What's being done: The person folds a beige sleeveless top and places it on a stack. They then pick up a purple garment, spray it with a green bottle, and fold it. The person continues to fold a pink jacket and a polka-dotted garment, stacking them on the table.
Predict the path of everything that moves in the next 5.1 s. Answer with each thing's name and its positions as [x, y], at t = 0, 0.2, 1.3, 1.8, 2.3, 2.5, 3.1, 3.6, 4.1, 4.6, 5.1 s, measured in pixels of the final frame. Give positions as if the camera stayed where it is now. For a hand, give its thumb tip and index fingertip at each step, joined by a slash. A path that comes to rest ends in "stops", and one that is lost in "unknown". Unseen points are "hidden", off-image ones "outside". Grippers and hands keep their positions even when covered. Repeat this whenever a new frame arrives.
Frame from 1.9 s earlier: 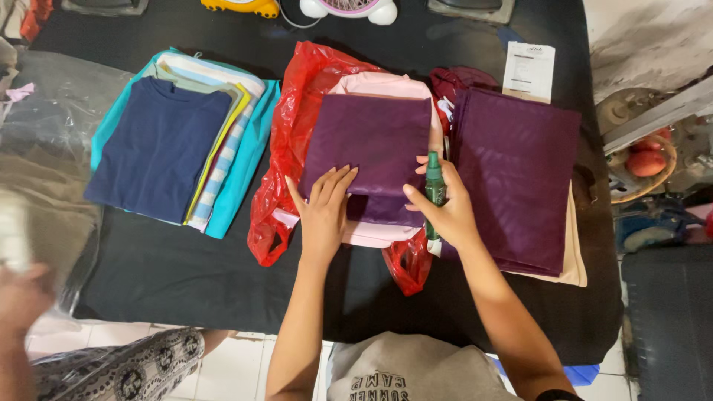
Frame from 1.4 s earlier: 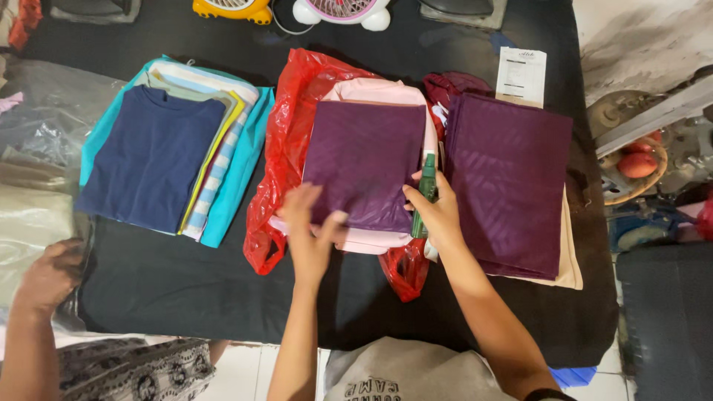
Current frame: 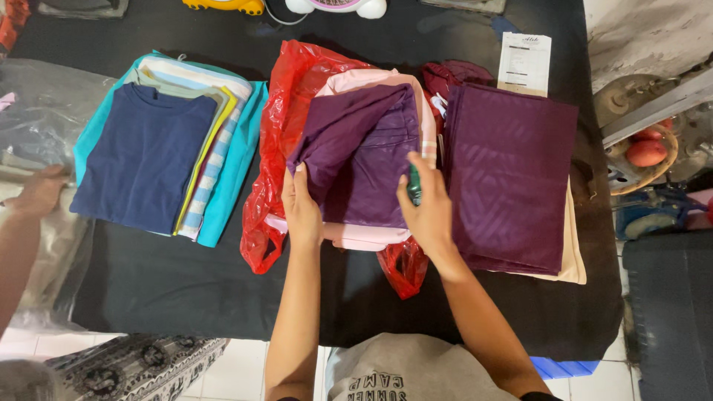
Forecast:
green spray bottle: [414, 185] [403, 192] [422, 228] [447, 229] [431, 217] [426, 212] [435, 196] [602, 210] [590, 237] [589, 231] [401, 205]
folded purple patterned cloth: [359, 154] [362, 153] [355, 157] [358, 159] [361, 153] [360, 155] [368, 158] [503, 106] [520, 168] [518, 177] [511, 174]
left hand: [300, 165]/[303, 145] [306, 166]/[299, 137] [323, 170]/[320, 141] [376, 228]/[382, 201] [360, 241]/[372, 238] [356, 238]/[364, 226] [311, 208]/[322, 212] [412, 184]/[409, 169] [454, 206]/[445, 196] [446, 222]/[429, 195] [369, 208]/[360, 181]
right hand: [402, 179]/[417, 154] [391, 186]/[403, 161] [412, 222]/[419, 199] [423, 222]/[441, 200] [407, 209]/[418, 215] [403, 204]/[410, 203] [413, 191]/[421, 191] [567, 202]/[582, 184] [569, 224]/[579, 220] [559, 218]/[604, 203] [390, 212]/[400, 166]

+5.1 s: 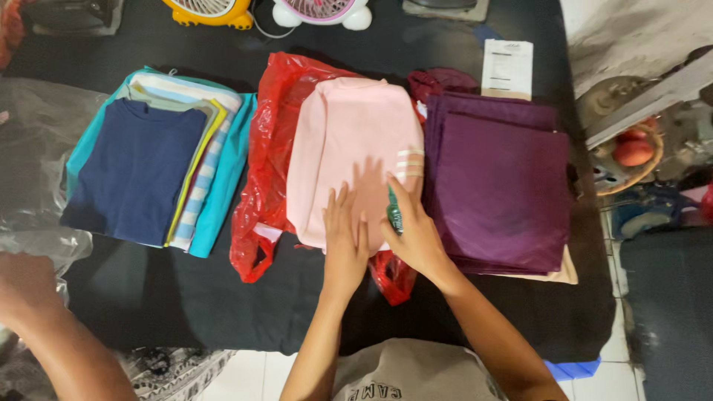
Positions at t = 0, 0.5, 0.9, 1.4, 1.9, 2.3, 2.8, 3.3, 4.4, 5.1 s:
green spray bottle: [394, 214] [387, 209] [438, 222] [435, 233] [498, 240] [492, 234] [413, 235] [377, 169] [412, 174] [359, 211]
pink jacket with white stripes: [355, 163] [355, 163] [350, 157] [343, 140] [365, 149] [365, 145] [383, 157] [368, 152] [340, 146] [340, 146]
left hand: [363, 218]/[353, 191] [366, 272]/[354, 205] [348, 240]/[352, 216] [303, 196]/[309, 187] [368, 241]/[375, 202] [401, 230]/[413, 192] [377, 232]/[360, 199] [330, 228]/[309, 198] [335, 225]/[330, 198] [294, 212]/[288, 189]
right hand: [384, 221]/[393, 175] [371, 212]/[381, 175] [418, 218]/[439, 183] [414, 235]/[430, 198] [474, 234]/[506, 202] [474, 237]/[487, 202] [398, 237]/[402, 204] [375, 171]/[371, 149] [405, 183]/[405, 153] [350, 223]/[340, 201]

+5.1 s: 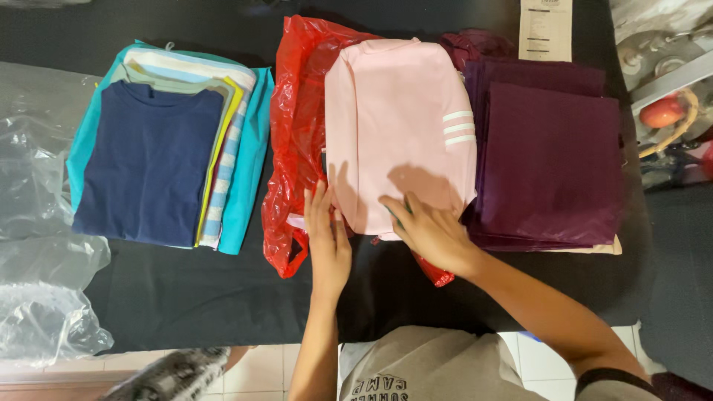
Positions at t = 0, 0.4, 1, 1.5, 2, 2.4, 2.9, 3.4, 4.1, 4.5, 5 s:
green spray bottle: [405, 208] [445, 127] [521, 218] [529, 247] [453, 199] [460, 182] [509, 199] [612, 242] [569, 231] [449, 161] [400, 114]
pink jacket with white stripes: [400, 138] [400, 138] [420, 147] [397, 124] [405, 129] [362, 119] [426, 100] [496, 103] [413, 116] [363, 113] [324, 106]
red plastic bag: [299, 147] [299, 147] [299, 147] [299, 147] [299, 147] [299, 147] [299, 147] [299, 147] [299, 147] [278, 164] [245, 158]
left hand: [337, 213]/[330, 187] [354, 222]/[346, 193] [426, 240]/[415, 190] [383, 213]/[374, 182] [363, 179]/[362, 177] [323, 183]/[302, 165] [414, 188]/[423, 158] [469, 194]/[511, 171] [410, 192]/[435, 173] [365, 214]/[392, 180] [331, 204]/[350, 167]
right hand: [395, 222]/[385, 198] [433, 132]/[442, 101] [495, 212]/[527, 177] [503, 239]/[531, 203] [438, 182]/[460, 151] [438, 175]/[464, 146] [494, 177]/[521, 146] [604, 215]/[643, 185] [551, 210]/[579, 170] [431, 162]/[478, 105] [387, 120]/[411, 88]

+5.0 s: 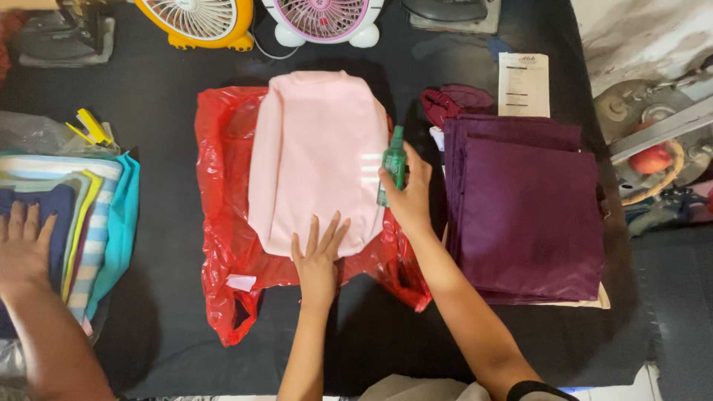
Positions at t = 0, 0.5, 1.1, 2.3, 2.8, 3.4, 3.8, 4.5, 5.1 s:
green spray bottle: [393, 167] [397, 126] [422, 176] stops
folded purple patterned cloth: [531, 217] [531, 217] [531, 217] [506, 234] [516, 233] [511, 238] [513, 241] [514, 250] [500, 245]
pink jacket with white stripes: [319, 163] [302, 136] [316, 157] stops
red plastic bag: [245, 209] [234, 195] [291, 242] stops
left hand: [328, 254]/[346, 219] [320, 227]/[338, 189] [424, 270]/[419, 235] [468, 315]/[449, 297] [460, 292]/[442, 266] [495, 289]/[475, 259] [489, 297]/[451, 267] [526, 271]/[513, 233] [471, 290]/[448, 262]
right hand: [382, 173]/[404, 142] [393, 138]/[415, 116] [561, 279]/[565, 263] [575, 319]/[574, 300] [632, 318]/[624, 288] [590, 298]/[580, 278] [577, 311]/[578, 289] [550, 286]/[579, 249] [567, 299]/[588, 274]

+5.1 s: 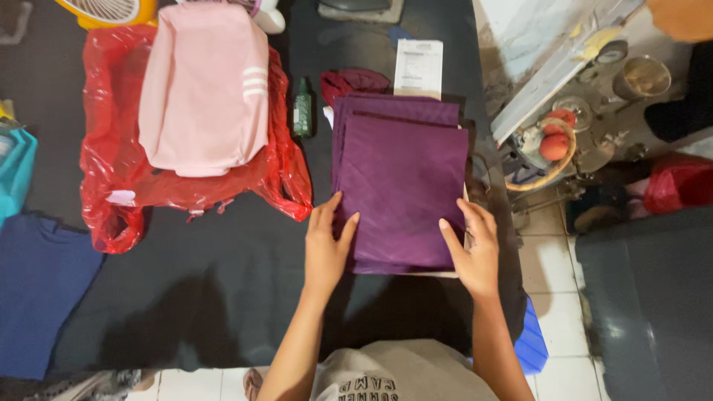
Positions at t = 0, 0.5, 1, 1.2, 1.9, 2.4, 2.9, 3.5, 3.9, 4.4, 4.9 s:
folded purple patterned cloth: [401, 190] [402, 181] [397, 171] [398, 169] [401, 170] [400, 162] [398, 181] [397, 183] [419, 196] [404, 166] [401, 176]
left hand: [356, 216]/[336, 193] [353, 198]/[346, 180] [349, 195]/[339, 169] [346, 194]/[338, 173] [351, 183]/[347, 167] [348, 169]/[343, 150] [359, 139]/[338, 124] [362, 150]/[345, 111] [384, 183]/[373, 140] [340, 214]/[339, 202] [337, 200]/[332, 201]
right hand: [444, 223]/[461, 199] [458, 209]/[458, 202] [440, 203]/[445, 183] [440, 199]/[447, 179] [443, 189]/[455, 163] [448, 174]/[463, 147] [446, 145]/[460, 121] [431, 150]/[450, 124] [462, 200]/[464, 152] [444, 228]/[434, 204] [442, 215]/[449, 195]

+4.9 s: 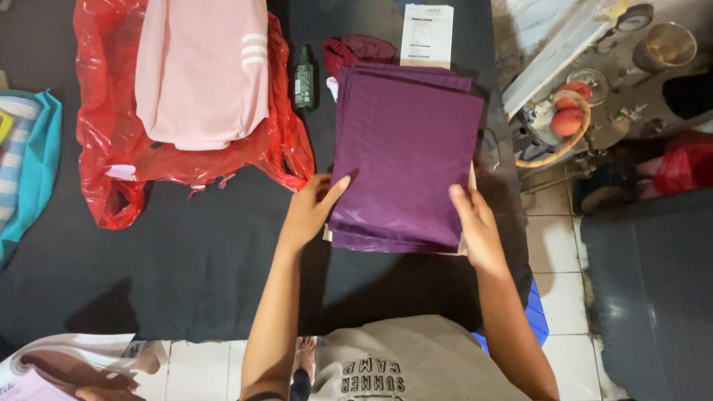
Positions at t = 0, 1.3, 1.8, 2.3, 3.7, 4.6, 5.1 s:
folded purple patterned cloth: [407, 158] [401, 145] [396, 136] [402, 148] [400, 148] stops
larger folded purple cloth: [409, 76] [409, 76] [409, 76] [403, 66] [391, 62] [391, 59] [386, 64]
left hand: [341, 181]/[335, 182] [321, 209]/[342, 243] [303, 198]/[358, 211] [338, 189]/[345, 187] [358, 174]/[341, 156] [320, 201]/[328, 229] [313, 210]/[336, 214]
right hand: [447, 198]/[455, 178] [413, 232]/[406, 189] [428, 204]/[425, 158] [431, 225]/[461, 201] [445, 166]/[452, 147] [458, 186]/[448, 192] [448, 188]/[447, 174]

